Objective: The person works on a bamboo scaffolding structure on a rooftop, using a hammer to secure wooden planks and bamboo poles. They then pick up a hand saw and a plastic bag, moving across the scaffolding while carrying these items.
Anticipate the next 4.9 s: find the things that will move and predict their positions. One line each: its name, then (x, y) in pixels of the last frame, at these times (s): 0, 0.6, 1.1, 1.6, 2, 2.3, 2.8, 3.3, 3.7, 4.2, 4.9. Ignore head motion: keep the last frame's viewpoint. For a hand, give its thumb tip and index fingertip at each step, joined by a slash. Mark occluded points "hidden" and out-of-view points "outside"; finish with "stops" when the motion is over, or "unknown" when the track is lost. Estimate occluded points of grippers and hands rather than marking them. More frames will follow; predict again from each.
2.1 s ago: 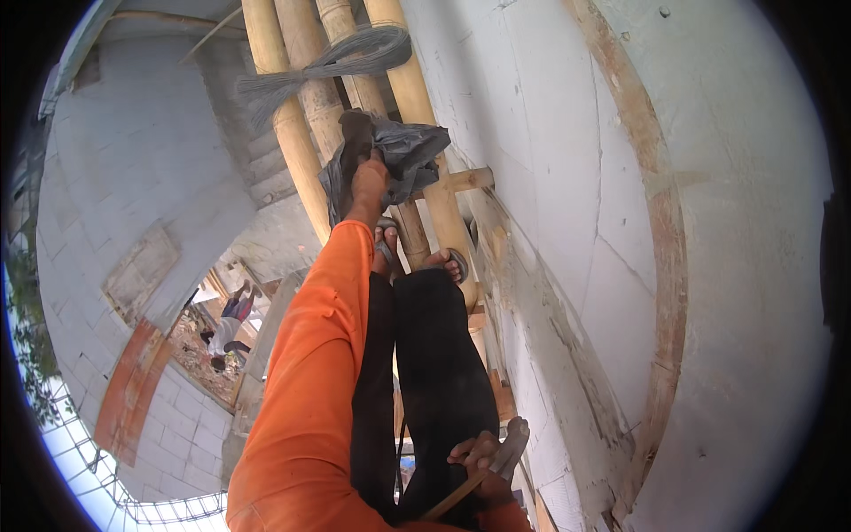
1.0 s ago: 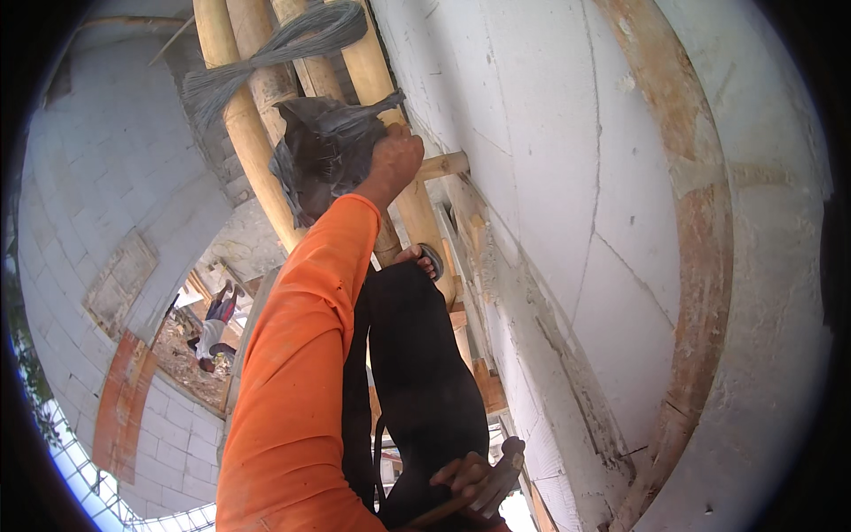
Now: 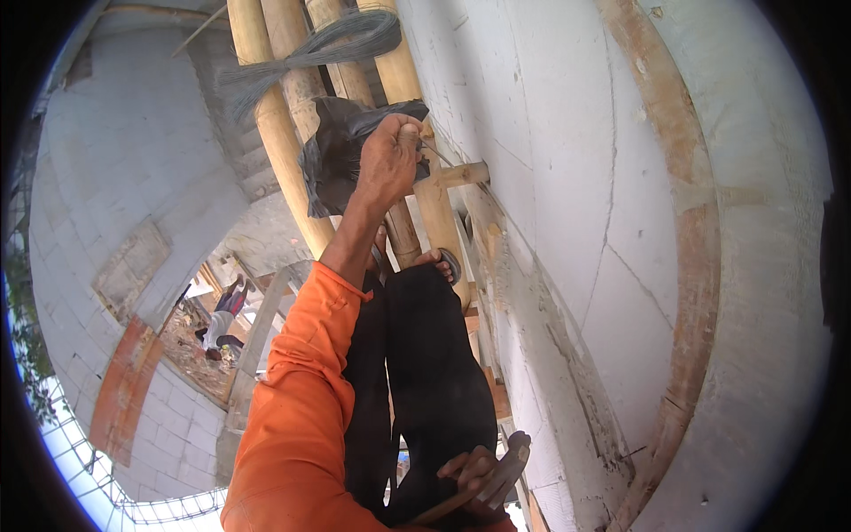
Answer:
claw hammer with wooden handle: (479, 489) (478, 487) (472, 486) (458, 494) outside outside hidden hidden hidden hidden hidden
left hand: (407, 123)/(412, 130) (369, 160)/(369, 165) (337, 164)/(340, 165) (416, 417)/(429, 401) outside unknown
right hand: (478, 485)/(468, 484) (476, 481)/(470, 482) (477, 463)/(470, 469) (456, 473)/(448, 441) outside outside unknown

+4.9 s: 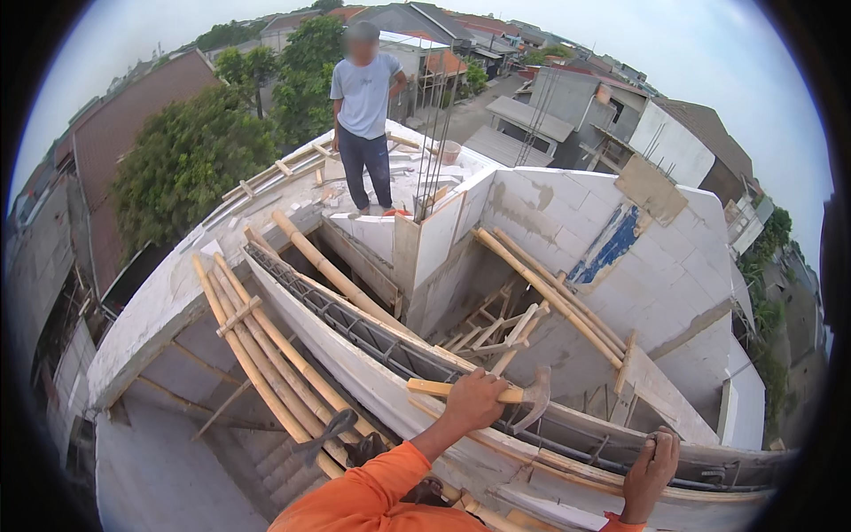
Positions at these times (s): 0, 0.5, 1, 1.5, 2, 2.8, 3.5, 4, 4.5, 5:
claw hammer with wooden handle: (495, 394) (497, 396) (498, 396) (494, 390) (491, 383) (492, 384) (492, 386) (487, 397) (482, 414) (491, 419)
handful of metal nails: (654, 440) (640, 439) (642, 439) (641, 438) (635, 437) (632, 438) (647, 443) (633, 447) (634, 462) (642, 460)
left hand: (498, 403)/(501, 391) (499, 405)/(502, 394) (498, 406)/(504, 393) (499, 399)/(503, 389) (498, 390)/(502, 382) (497, 390)/(499, 385) (501, 390)/(500, 382) (488, 403)/(492, 393) (480, 414)/(488, 403) (484, 420)/(494, 406)
right hand: (656, 442)/(657, 442) (643, 442)/(646, 439) (642, 443)/(647, 440) (642, 442)/(644, 440) (636, 441)/(639, 439) (634, 441)/(638, 438) (648, 446)/(649, 444) (635, 449)/(640, 446) (635, 457)/(636, 468) (641, 454)/(640, 465)

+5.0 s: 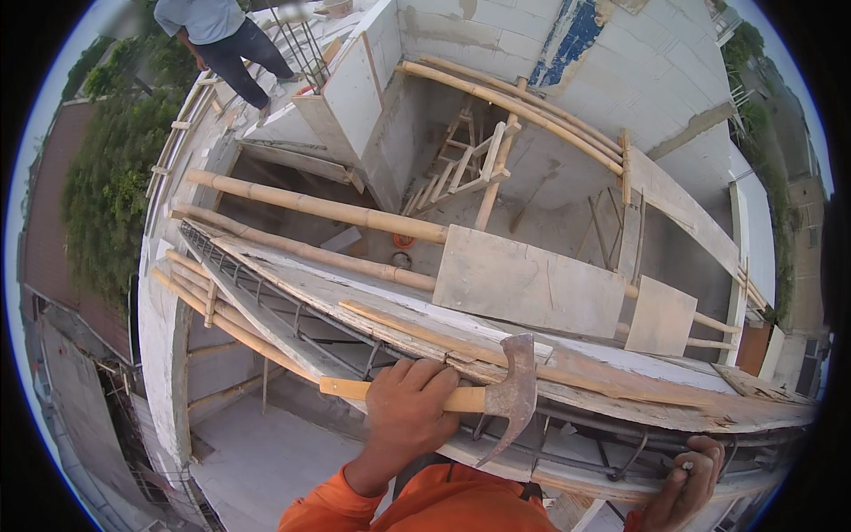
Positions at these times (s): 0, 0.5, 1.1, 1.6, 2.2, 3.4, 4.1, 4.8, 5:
claw hammer with wooden handle: (455, 399) (453, 404) (440, 369) (351, 316) (342, 288) outside (662, 442) hidden hidden
handful of metal nails: (686, 465) (689, 467) (670, 474) outside (622, 456) (634, 465) (644, 499) (697, 474) (694, 475)
left hand: (447, 400)/(453, 380) (443, 401)/(451, 381) (435, 373)/(434, 362) (397, 313)/(375, 299) (365, 291)/(341, 269) outside/(737, 481) (736, 437)/(751, 410) (740, 435)/(740, 422) (743, 436)/(744, 425)
right hand: (685, 465)/(683, 464) (685, 457)/(687, 454) (663, 472)/(674, 468) outside (619, 458)/(618, 456) (633, 468)/(631, 464) (647, 499)/(646, 496) (699, 475)/(697, 474) (695, 475)/(693, 474)

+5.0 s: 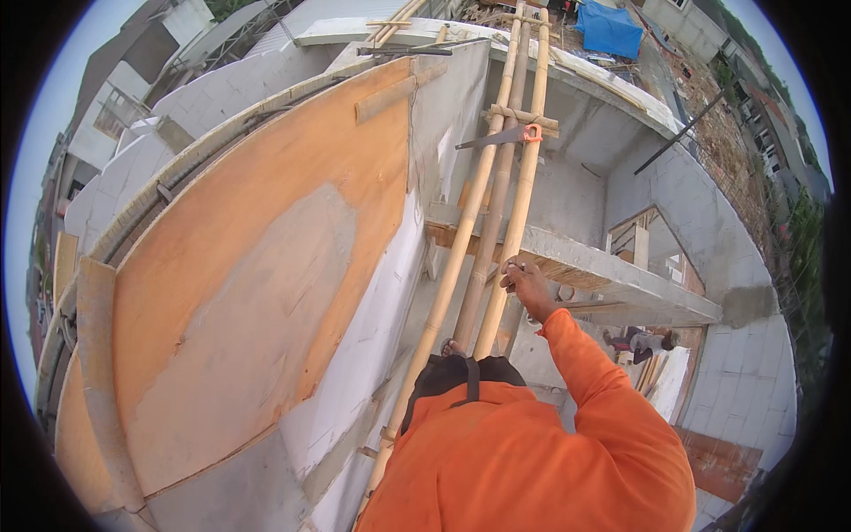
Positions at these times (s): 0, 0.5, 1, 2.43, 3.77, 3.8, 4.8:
claw hammer with wooden handle: hidden hidden hidden (421, 270) (556, 277) (560, 270) (598, 232)
handful of metal nails: (509, 270) (500, 229) (476, 148) (508, 137) (440, 175) (437, 182) (433, 202)
left hand: (261, 444)/(251, 436) (308, 337)/(302, 334) (404, 210)/(400, 219) (431, 250)/(429, 259) (564, 269)/(569, 277) (569, 260)/(575, 268) (601, 218)/(607, 225)
right hand: (511, 267)/(507, 273) (500, 227)/(494, 232) (475, 147)/(475, 153) (512, 137)/(505, 142) (439, 171)/(448, 175) (438, 180)/(447, 184) (434, 209)/(442, 209)

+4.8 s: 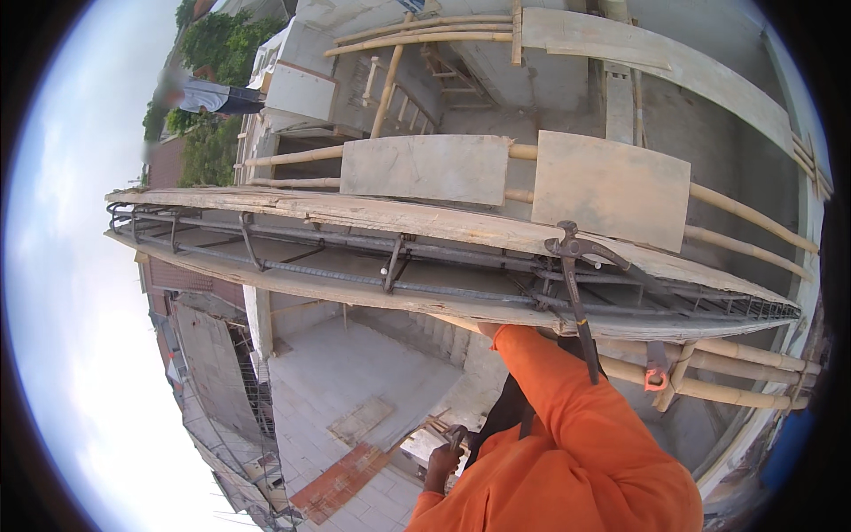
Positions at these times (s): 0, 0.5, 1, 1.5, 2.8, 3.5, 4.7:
claw hammer with wooden handle: (452, 444) (459, 427) (502, 383) (496, 362) (497, 330) (503, 341) (502, 304)
handful of metal nails: (475, 301) (480, 293) (495, 280) (496, 276) (505, 267) (511, 301) hidden
single metal nail: hidden hidden hidden hidden (485, 268) (465, 287) (465, 287)
left hand: (461, 452)/(458, 454) (467, 433)/(469, 436) (508, 395)/(515, 401) (509, 377)/(513, 374) (508, 338)/(507, 335) (528, 361)/(529, 359) (521, 324)/(520, 319)
right hand: (473, 300)/(476, 306) (478, 282)/(479, 290) (494, 263)/(491, 265) (497, 255)/(493, 264) (499, 243)/(489, 253) (499, 284)/(494, 288) (427, 260)/(429, 256)

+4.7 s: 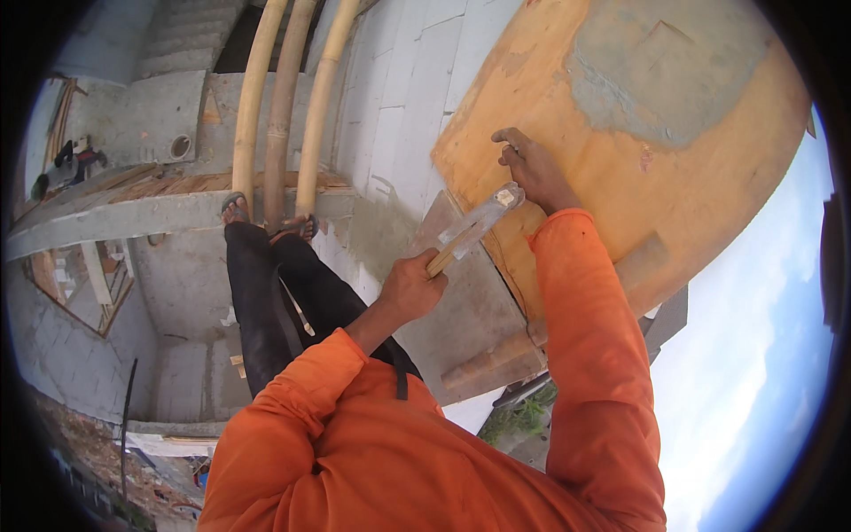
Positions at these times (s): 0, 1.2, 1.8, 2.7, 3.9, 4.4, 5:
claw hammer with wooden handle: (455, 243) (390, 321) (377, 313) (382, 290) (441, 258) (426, 257) (454, 244)
left hand: (440, 275)/(438, 268) (432, 285)/(430, 293) (438, 279)/(435, 276) (442, 274)/(443, 272) (450, 279)/(450, 277) (447, 274)/(447, 275) (441, 272)/(440, 269)

